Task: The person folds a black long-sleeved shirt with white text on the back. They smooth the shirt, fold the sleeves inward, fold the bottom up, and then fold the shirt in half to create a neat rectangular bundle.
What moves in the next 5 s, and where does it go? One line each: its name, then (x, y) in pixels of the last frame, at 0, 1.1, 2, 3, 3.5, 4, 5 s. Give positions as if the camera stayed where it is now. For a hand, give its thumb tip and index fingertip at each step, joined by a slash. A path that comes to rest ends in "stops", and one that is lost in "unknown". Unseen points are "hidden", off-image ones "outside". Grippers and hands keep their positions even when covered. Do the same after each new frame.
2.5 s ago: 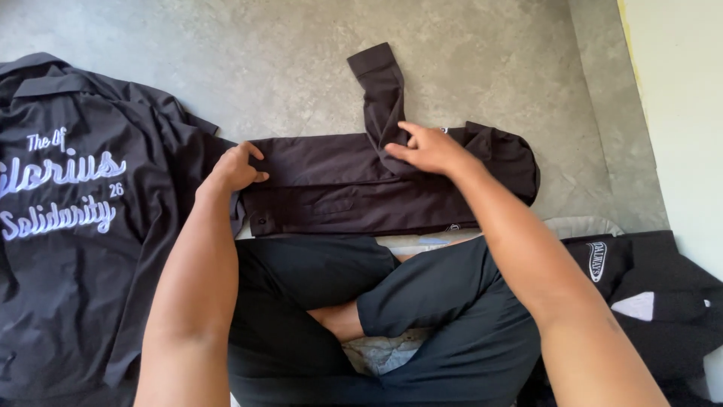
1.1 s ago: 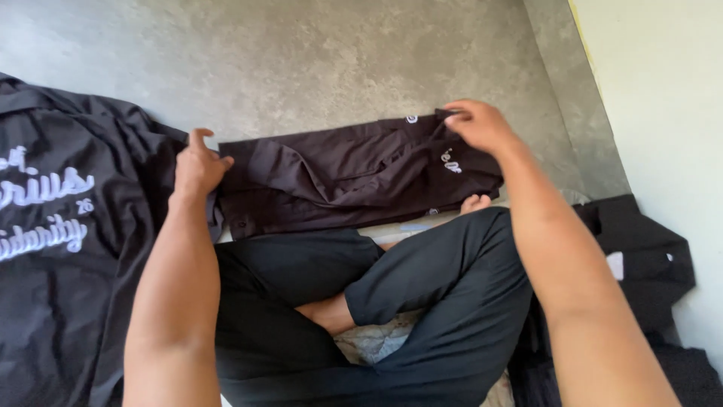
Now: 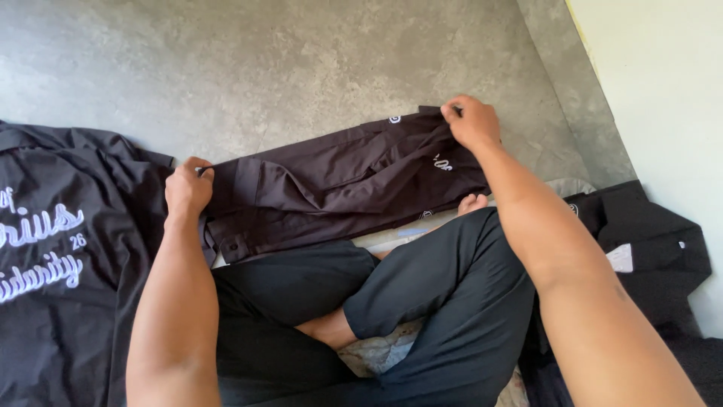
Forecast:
left hand: (209, 173)/(210, 168) (274, 170)/(256, 139) (280, 185)/(253, 154) (275, 191)/(254, 163) (241, 184)/(231, 177) (237, 216)/(234, 205) (186, 212)/(185, 191)
right hand: (444, 109)/(448, 107) (374, 167)/(372, 128) (403, 141)/(420, 106) (394, 154)/(394, 136) (397, 179)/(394, 163) (403, 170)/(401, 163) (432, 121)/(435, 117)

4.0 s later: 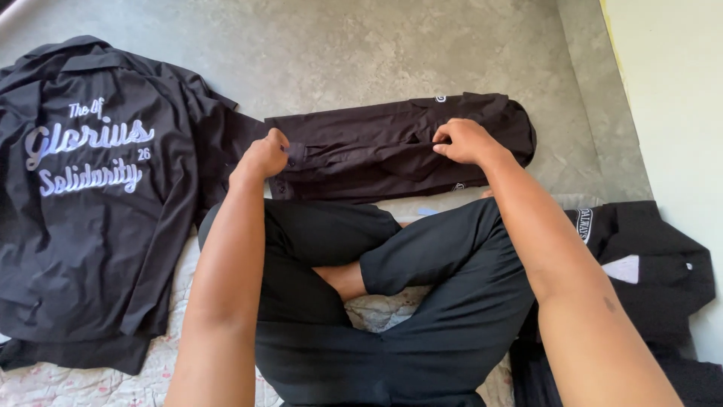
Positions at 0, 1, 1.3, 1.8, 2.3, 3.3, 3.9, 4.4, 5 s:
black long-sleeved button-up shirt: (393, 149) (390, 151) (395, 150) (394, 149) (401, 149) (411, 141) (423, 136) stops
left hand: (283, 158)/(282, 149) (246, 136)/(247, 121) (257, 146)/(247, 132) (249, 137)/(250, 132) (303, 139)/(281, 118) (308, 137)/(277, 111) (315, 139)/(287, 139) (318, 143)/(300, 151) (321, 141)/(309, 138)
right hand: (436, 148)/(435, 143) (470, 112)/(473, 109) (461, 112)/(467, 98) (422, 132)/(431, 101) (436, 116)/(466, 99) (463, 113)/(503, 89) (408, 124)/(406, 104) (359, 149)/(360, 133) (344, 147)/(345, 135)

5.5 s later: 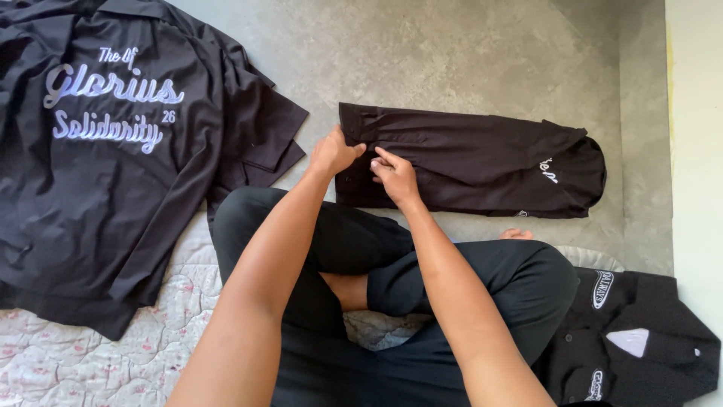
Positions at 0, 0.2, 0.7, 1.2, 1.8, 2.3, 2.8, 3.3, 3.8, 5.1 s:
left hand: (363, 146)/(340, 131) (365, 142)/(339, 128) (377, 144)/(358, 129) (381, 146)/(381, 138) (382, 165)/(381, 144) (383, 169)/(383, 146) (374, 164)/(384, 140) (384, 149)/(391, 124) (382, 139)/(392, 115) (378, 150)/(366, 145)
right hand: (373, 165)/(377, 148) (386, 154)/(388, 139) (370, 151)/(368, 141) (384, 150)/(388, 153) (405, 146)/(403, 149) (398, 149)/(412, 143) (388, 162)/(402, 141) (370, 183)/(389, 148) (368, 187)/(388, 147) (385, 176)/(392, 151)

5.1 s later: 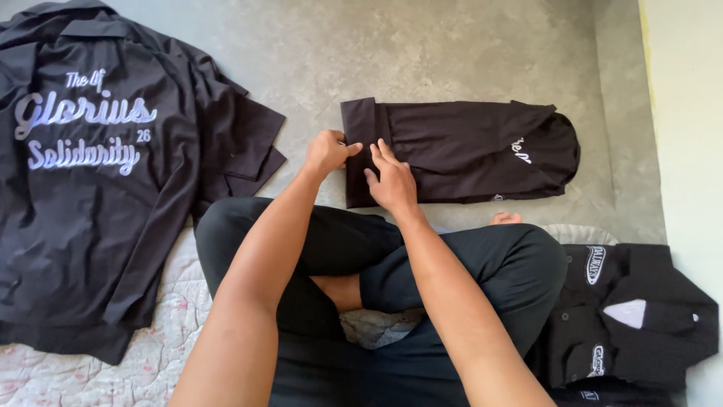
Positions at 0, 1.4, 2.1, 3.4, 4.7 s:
black long-sleeved button-up shirt: (458, 153) (454, 152) (466, 154) (433, 157) (406, 145)
left hand: (358, 147)/(347, 144) (358, 120)/(353, 128) (378, 138)/(367, 135) (353, 116)/(369, 140) (365, 114)/(360, 130)
right hand: (367, 173)/(372, 147) (371, 144)/(374, 135) (407, 149)/(410, 147) (376, 151)/(374, 145) (395, 146)/(403, 141)

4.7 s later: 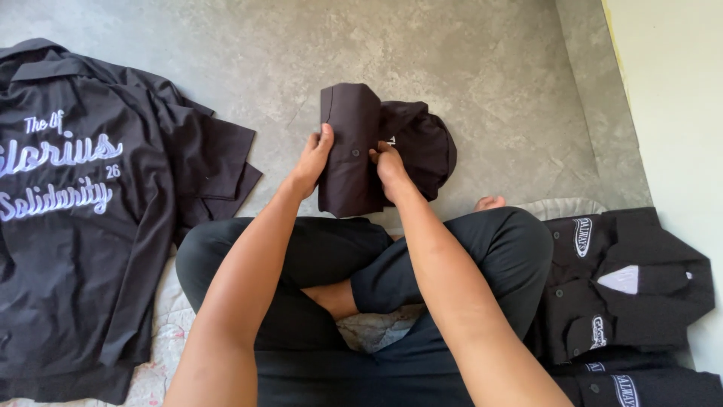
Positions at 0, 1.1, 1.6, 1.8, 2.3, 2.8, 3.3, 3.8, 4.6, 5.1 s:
black long-sleeved button-up shirt: (378, 145) (351, 149) (346, 151) (346, 151) (344, 148) (360, 147) (381, 141) (381, 142) (344, 127) (344, 126)
left hand: (330, 121)/(330, 137) (318, 134)/(290, 139) (323, 143)/(287, 141) (325, 144)/(287, 114) (345, 143)/(317, 107) (355, 161)/(333, 123) (361, 182)/(343, 134) (363, 189)/(360, 147) (346, 193)/(342, 146) (355, 196)/(360, 149)
right hand: (367, 148)/(376, 141) (403, 142)/(404, 140) (348, 164)/(354, 136) (333, 176)/(347, 139) (333, 170)/(348, 132) (345, 176)/(365, 134) (359, 165)/(387, 126) (384, 156)/(397, 138) (382, 171)/(401, 161) (382, 164)/(402, 147)

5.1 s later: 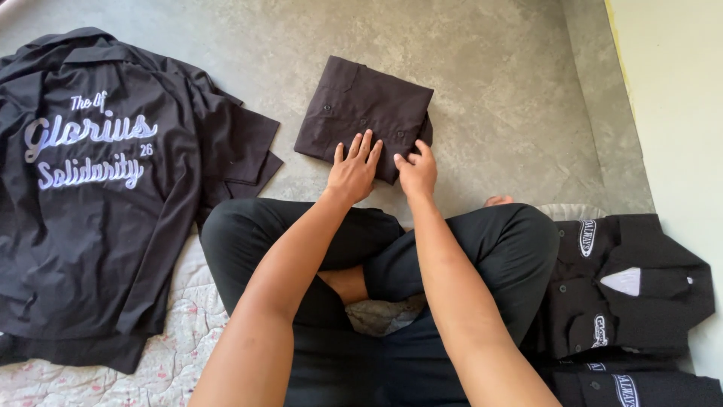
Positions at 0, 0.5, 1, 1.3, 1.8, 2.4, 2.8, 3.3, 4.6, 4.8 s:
black long-sleeved button-up shirt: (365, 120) (352, 118) (347, 119) (349, 115) (358, 118) (359, 119) stops
left hand: (370, 187)/(379, 142) (345, 180)/(328, 123) (311, 176)/(291, 140) (318, 144)/(285, 124) (313, 140)/(304, 134) (324, 140)/(303, 135) (323, 140)/(313, 143) (326, 145)/(317, 144) (360, 153)/(337, 125) (361, 154)/(330, 126)
right hand: (398, 157)/(418, 143) (362, 176)/(369, 163) (392, 155)/(403, 139) (375, 176)/(384, 159) (393, 166)/(389, 171) (405, 145)/(410, 147) (406, 141)/(410, 134) (409, 148)/(412, 143) (354, 175)/(364, 139) (353, 178)/(366, 139)

